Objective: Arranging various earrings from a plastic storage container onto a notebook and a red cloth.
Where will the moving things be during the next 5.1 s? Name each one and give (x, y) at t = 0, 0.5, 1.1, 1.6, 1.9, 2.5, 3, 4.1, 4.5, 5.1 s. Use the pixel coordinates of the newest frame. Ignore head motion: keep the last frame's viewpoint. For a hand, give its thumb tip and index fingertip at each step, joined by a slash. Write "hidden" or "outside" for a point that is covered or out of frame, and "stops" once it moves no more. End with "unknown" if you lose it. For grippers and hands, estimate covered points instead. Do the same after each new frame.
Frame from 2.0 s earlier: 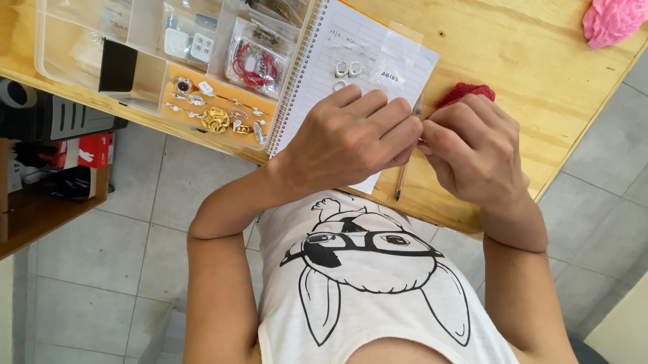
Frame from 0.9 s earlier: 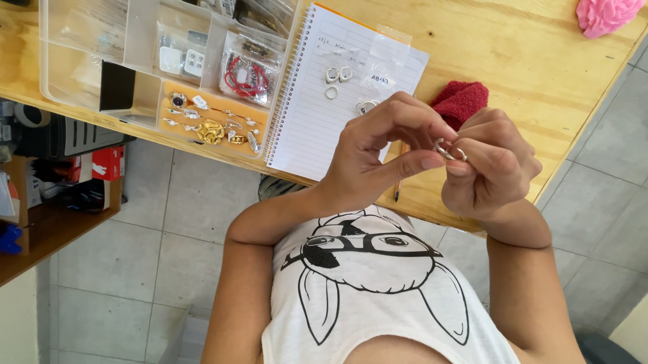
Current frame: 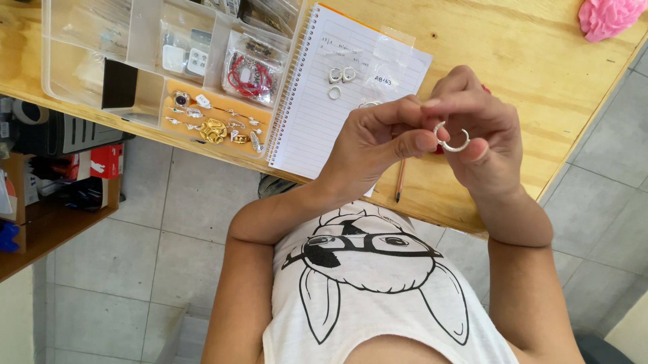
small silver hoop earring: (452, 140) (449, 147) (383, 131) (355, 139) stops
small silver hoop earring: (334, 93) (334, 93) (334, 93) (337, 93) (349, 99) (410, 125) (430, 136) (442, 142) (420, 132) (353, 133)
left hand: (431, 140)/(437, 130) (437, 142)/(445, 140) (383, 132)/(374, 130) (335, 104)/(331, 84) (342, 102)/(335, 94) (397, 144)/(395, 119) (418, 130)/(421, 126) (432, 144)/(437, 138) (415, 138)/(416, 132) (349, 138)/(348, 124)
right hand: (477, 147)/(432, 111) (442, 159)/(448, 131) (472, 152)/(489, 37) (478, 116)/(479, 82) (449, 115)/(456, 90) (416, 127)/(428, 122) (441, 128)/(448, 132) (433, 157)/(437, 128) (427, 181)/(437, 85) (453, 135)/(464, 99)

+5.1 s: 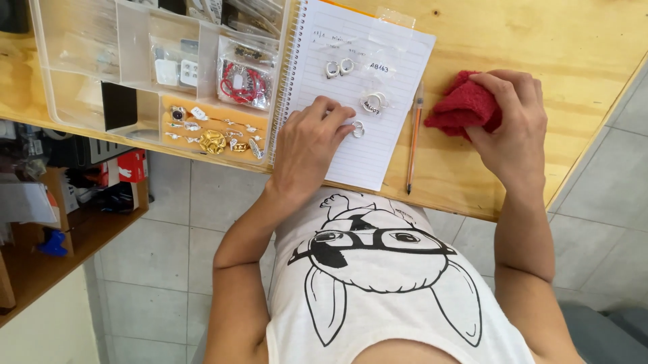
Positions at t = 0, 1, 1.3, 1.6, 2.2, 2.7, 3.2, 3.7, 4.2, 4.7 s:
red cloth: (465, 106) (488, 113) (442, 164) (426, 168) (446, 113) stops
small clear plastic bag labeled AB163: (382, 61) (382, 61) (382, 61) (382, 61) (382, 61) (382, 61) (376, 52) (387, 72) (383, 70) (401, 80)
left hand: (352, 129)/(350, 115) (367, 136)/(374, 131) (421, 158)/(428, 145) (403, 157)/(404, 147) (349, 131)/(347, 114) (361, 104)/(356, 72) (367, 63)/(371, 51) (373, 85)/(362, 70) (350, 89)/(353, 86) (371, 100)/(373, 96)
right hand: (466, 116)/(474, 77) (472, 101)/(488, 67) (409, 152)/(418, 134) (405, 158)/(411, 143) (436, 62)/(428, 40) (405, 45)/(407, 12) outside (391, 86)/(407, 62) (410, 55)/(430, 54) (423, 47)/(435, 54)

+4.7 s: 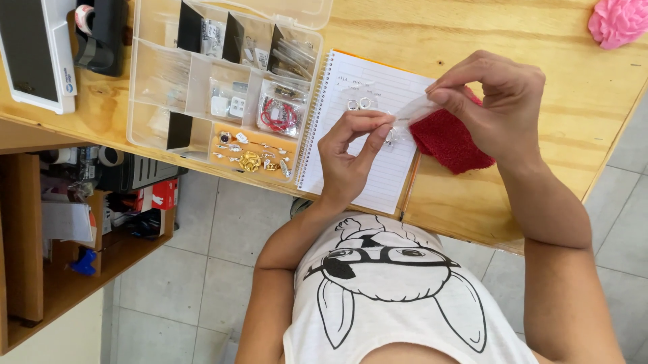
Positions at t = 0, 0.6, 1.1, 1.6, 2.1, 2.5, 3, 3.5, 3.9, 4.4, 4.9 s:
small clear plastic bag labeled AB163: (410, 111) (428, 121) (418, 127) (405, 120) (361, 121) (351, 125) (389, 129) (397, 116) (386, 163) (385, 97) (376, 123)
left hand: (385, 127)/(387, 124) (408, 123)/(418, 119) (406, 129)/(419, 124) (402, 113)/(398, 112) (347, 120)/(355, 101) (334, 123)/(342, 104) (388, 133)/(369, 138) (378, 133)/(391, 117) (393, 164)/(393, 166) (333, 140)/(336, 85) (376, 140)/(374, 132)
right hand: (427, 87)/(438, 92) (423, 96)/(416, 103) (411, 110)/(400, 111) (397, 127)/(402, 104) (379, 148)/(382, 140) (374, 157)/(374, 148) (399, 111)/(411, 114) (426, 100)/(422, 75) (442, 133)/(386, 83) (399, 119)/(401, 103) (388, 130)/(391, 113)

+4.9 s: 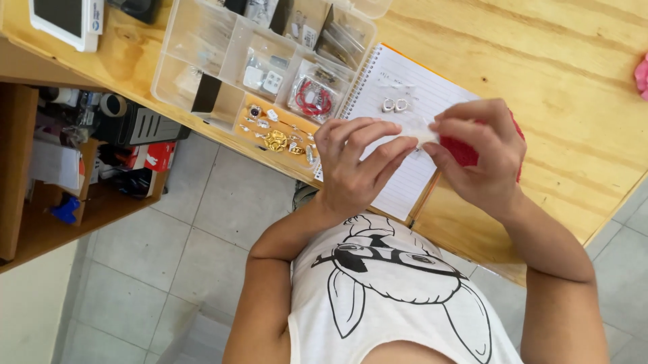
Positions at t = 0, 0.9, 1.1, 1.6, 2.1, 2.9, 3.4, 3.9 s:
small clear plastic bag labeled AB163: (416, 131) (410, 106) (397, 110) (391, 109) stops
small clear plastic bag with black code: (417, 142) (417, 142) (417, 142) (410, 139) (403, 139) (415, 131) (414, 142) (411, 149)
left hand: (413, 149)/(414, 140) (330, 179)/(325, 178) (368, 189)/(366, 187) (417, 156)/(409, 143) (393, 143)/(393, 135) (413, 154)/(398, 123) (413, 157)/(420, 147) (399, 141)/(404, 134)
right hand: (425, 141)/(433, 125) (429, 98)/(429, 100) (416, 100)/(423, 91) (461, 126)/(467, 109) (416, 156)/(425, 129) (430, 133)/(431, 134) (423, 146)/(420, 149) (412, 159)/(414, 146)

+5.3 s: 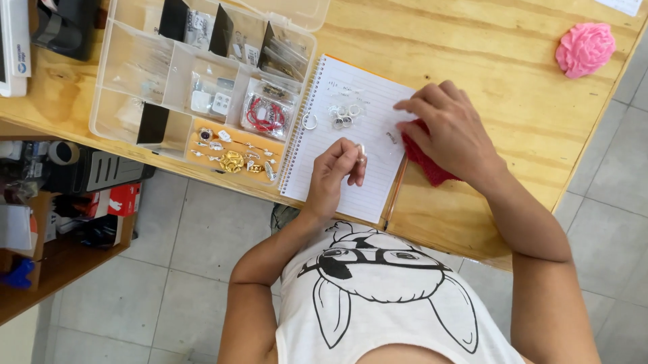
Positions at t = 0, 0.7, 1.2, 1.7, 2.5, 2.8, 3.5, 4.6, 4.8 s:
large silver hoop earring: (361, 152) (385, 157) (377, 167) (366, 174) (376, 185) (376, 187) (377, 182) (367, 167) (353, 172)
left hand: (353, 147)/(355, 167) (379, 164)/(377, 154) (379, 167)/(375, 173) (354, 153)/(374, 179) (373, 163)/(361, 213) (374, 167)/(362, 214) (372, 162)/(364, 211) (368, 167)/(384, 173) (351, 169)/(356, 153)
right hand: (404, 127)/(402, 109) (389, 156)/(390, 151) (381, 168)/(381, 165) (372, 178)/(370, 165) (384, 189)/(390, 177) (386, 190)/(393, 178) (385, 177)/(395, 176) (412, 154)/(414, 152) (378, 131)/(381, 129)

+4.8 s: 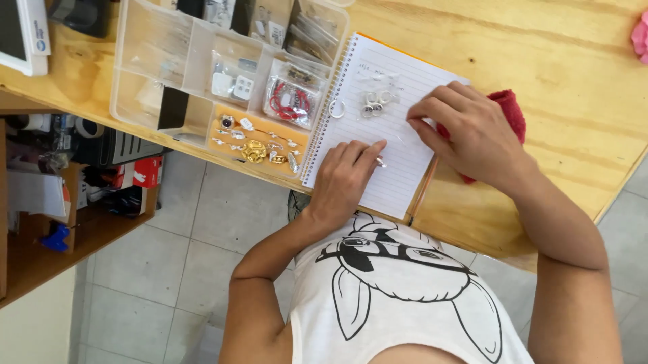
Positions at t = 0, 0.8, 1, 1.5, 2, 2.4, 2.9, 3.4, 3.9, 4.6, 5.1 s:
large silver hoop earring: (337, 109) (402, 159) (403, 162) (404, 171) (404, 172) (403, 172) (405, 175) (407, 171) (397, 169) (400, 170) (406, 165)
left hand: (378, 158)/(384, 142) (391, 160)/(382, 174) (392, 149)/(392, 170) (391, 152)/(397, 184) (391, 155)/(394, 183) (389, 154)/(392, 189) (399, 154)/(394, 194) (397, 151)/(400, 185) (388, 148)/(395, 182) (380, 170)/(392, 172) (385, 168)/(399, 164)
right hand: (412, 120)/(415, 118) (397, 168)/(411, 147) (409, 174)/(414, 144) (410, 176)/(421, 161) (420, 168)/(425, 161) (435, 161)/(425, 161) (418, 154)/(420, 141) (417, 153)/(425, 154) (417, 152)/(406, 157) (403, 190)/(417, 168) (414, 167)/(419, 154)

